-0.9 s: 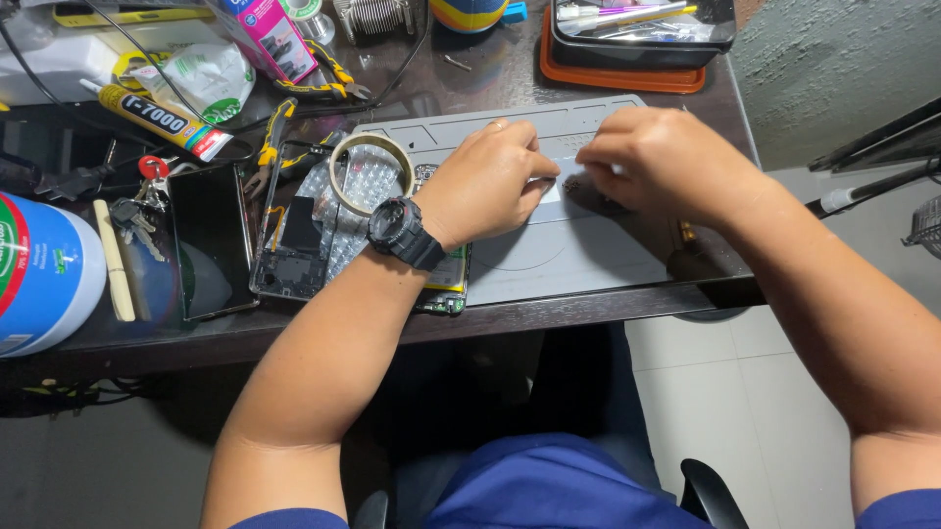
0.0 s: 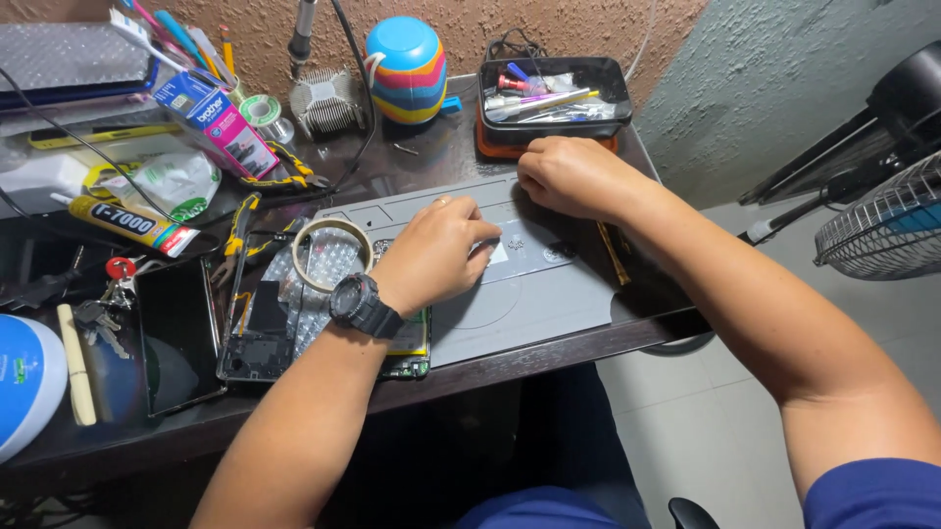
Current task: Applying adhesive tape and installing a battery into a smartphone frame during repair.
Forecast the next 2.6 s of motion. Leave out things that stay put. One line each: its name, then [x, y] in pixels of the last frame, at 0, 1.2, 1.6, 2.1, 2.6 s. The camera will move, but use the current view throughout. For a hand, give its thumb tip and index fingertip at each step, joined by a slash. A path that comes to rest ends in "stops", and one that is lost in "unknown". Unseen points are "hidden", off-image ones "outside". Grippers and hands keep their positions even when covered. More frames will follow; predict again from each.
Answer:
left hand: [484, 248]/[493, 238] [484, 245]/[494, 235] [486, 244]/[494, 235] [482, 248]/[484, 259] [488, 249]/[493, 253]
right hand: [531, 186]/[537, 182] [524, 235]/[531, 230] [530, 228]/[532, 227] [534, 172]/[538, 171] [519, 178]/[528, 185]

